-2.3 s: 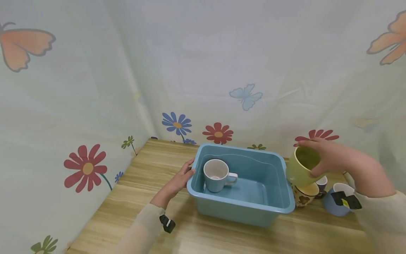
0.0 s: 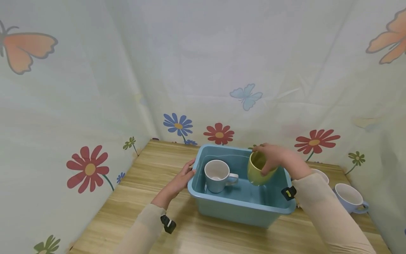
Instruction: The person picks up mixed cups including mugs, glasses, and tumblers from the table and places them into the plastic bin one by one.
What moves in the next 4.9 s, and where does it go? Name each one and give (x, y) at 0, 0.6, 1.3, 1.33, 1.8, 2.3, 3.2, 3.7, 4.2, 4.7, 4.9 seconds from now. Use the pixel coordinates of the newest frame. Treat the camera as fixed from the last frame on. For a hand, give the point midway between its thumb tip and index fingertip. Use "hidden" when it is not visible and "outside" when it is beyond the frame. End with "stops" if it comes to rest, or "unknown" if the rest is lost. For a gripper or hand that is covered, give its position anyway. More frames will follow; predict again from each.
yellow-green mug: (261, 168) (257, 171) (253, 176) (253, 175) (250, 180) stops
right hand: (251, 162) (248, 166) (244, 170) (244, 170) (242, 174) (241, 175) (239, 173) (239, 174) (240, 174) (244, 170) (244, 166)

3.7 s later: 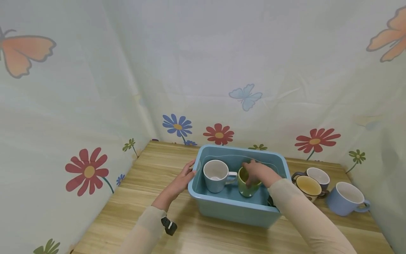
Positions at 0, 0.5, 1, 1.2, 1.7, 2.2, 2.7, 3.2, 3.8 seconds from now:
right hand: (240, 174) (241, 174) (244, 171) (245, 166) (249, 159) (260, 157) (277, 159) (294, 168) (318, 178)

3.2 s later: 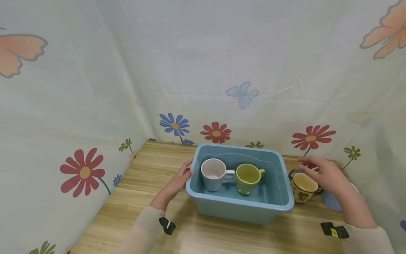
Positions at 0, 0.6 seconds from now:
right hand: (291, 164) (315, 174)

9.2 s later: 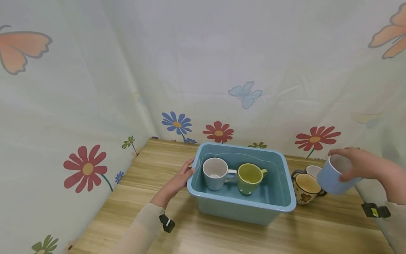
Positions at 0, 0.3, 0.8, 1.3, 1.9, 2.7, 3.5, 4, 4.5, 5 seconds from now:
periwinkle blue mug with white interior: hidden (330, 170) (317, 166) (302, 163) (279, 162) (247, 172) (226, 178) (220, 180) (217, 181) (215, 183)

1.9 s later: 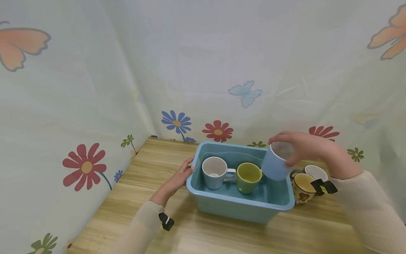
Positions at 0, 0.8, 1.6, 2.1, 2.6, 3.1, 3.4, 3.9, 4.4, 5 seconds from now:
periwinkle blue mug with white interior: (278, 161) (247, 170) (226, 176) (219, 178) (216, 180) (215, 181) (214, 182) (214, 183) stops
right hand: (269, 155) (239, 163) (217, 171) (211, 175) (208, 177) (206, 180) (206, 180) (206, 179) (206, 182) (206, 185)

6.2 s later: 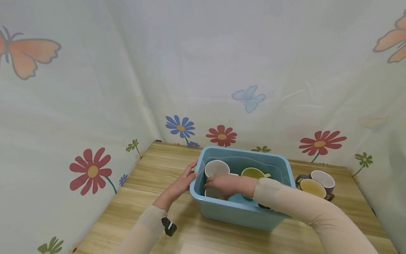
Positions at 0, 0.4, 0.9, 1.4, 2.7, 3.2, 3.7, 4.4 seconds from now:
right hand: (207, 193) (207, 194) (207, 194) (208, 195) (207, 178) (214, 168) (225, 160) (245, 154)

